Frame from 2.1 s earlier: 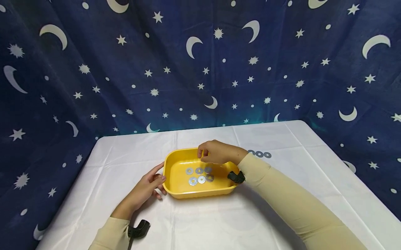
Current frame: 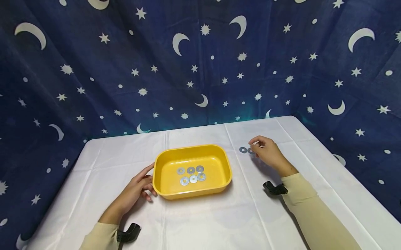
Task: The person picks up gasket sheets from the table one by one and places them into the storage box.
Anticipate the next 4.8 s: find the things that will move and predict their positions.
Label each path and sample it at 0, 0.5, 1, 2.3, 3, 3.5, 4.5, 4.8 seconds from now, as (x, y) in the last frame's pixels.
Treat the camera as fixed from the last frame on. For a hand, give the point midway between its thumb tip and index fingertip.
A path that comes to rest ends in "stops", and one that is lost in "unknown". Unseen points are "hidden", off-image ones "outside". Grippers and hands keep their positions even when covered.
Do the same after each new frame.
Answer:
silver metal washer gasket: (258, 152) (258, 152) (259, 151) (259, 153) (260, 154) (260, 155) (250, 149) (243, 149)
right hand: (252, 145) (260, 148) (261, 151) (262, 155) (263, 155) (263, 153) (253, 147) (247, 149)

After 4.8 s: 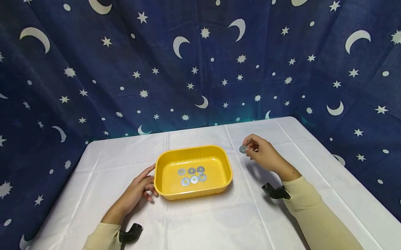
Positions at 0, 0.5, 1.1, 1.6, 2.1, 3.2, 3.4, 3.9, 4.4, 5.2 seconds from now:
silver metal washer gasket: (243, 149) (227, 154) (212, 161) (207, 167) (206, 170) (207, 171) stops
right hand: (246, 149) (230, 153) (214, 160) (207, 165) (206, 169) unknown

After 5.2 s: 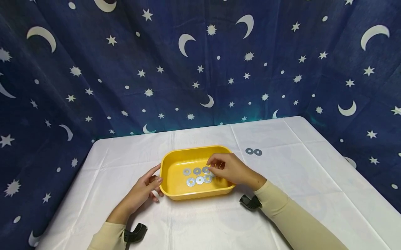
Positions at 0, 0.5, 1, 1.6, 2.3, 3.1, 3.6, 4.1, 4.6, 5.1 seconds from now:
silver metal washer gasket: (258, 152) (258, 152) hidden hidden (258, 152) (258, 153) (258, 153) (253, 154) (234, 145) (209, 150)
right hand: (210, 169) (216, 162) (233, 148) (249, 147) (259, 151) (260, 154) (260, 154) (255, 151) (236, 143) (209, 149)

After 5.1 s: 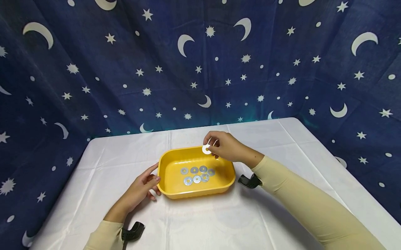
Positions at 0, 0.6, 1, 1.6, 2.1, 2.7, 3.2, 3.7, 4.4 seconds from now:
silver metal washer gasket: (207, 149) (186, 160) (179, 165) (176, 170) stops
right hand: (207, 149) (187, 160) (178, 164) (174, 170) (175, 169) (182, 163) (205, 146) (230, 142) (243, 149)

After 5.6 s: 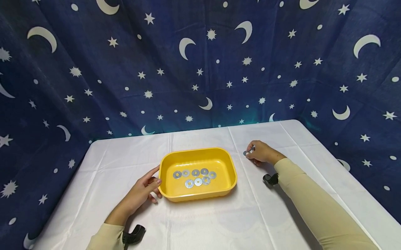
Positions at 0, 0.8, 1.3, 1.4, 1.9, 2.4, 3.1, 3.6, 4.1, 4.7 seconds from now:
silver metal washer gasket: (247, 153) (248, 154) (246, 155) (244, 153) (226, 153) (206, 164) (183, 175) (180, 180) stops
right hand: (249, 155) (250, 154) (248, 154) (246, 152) (228, 153) (209, 163) (184, 174) (179, 179) stops

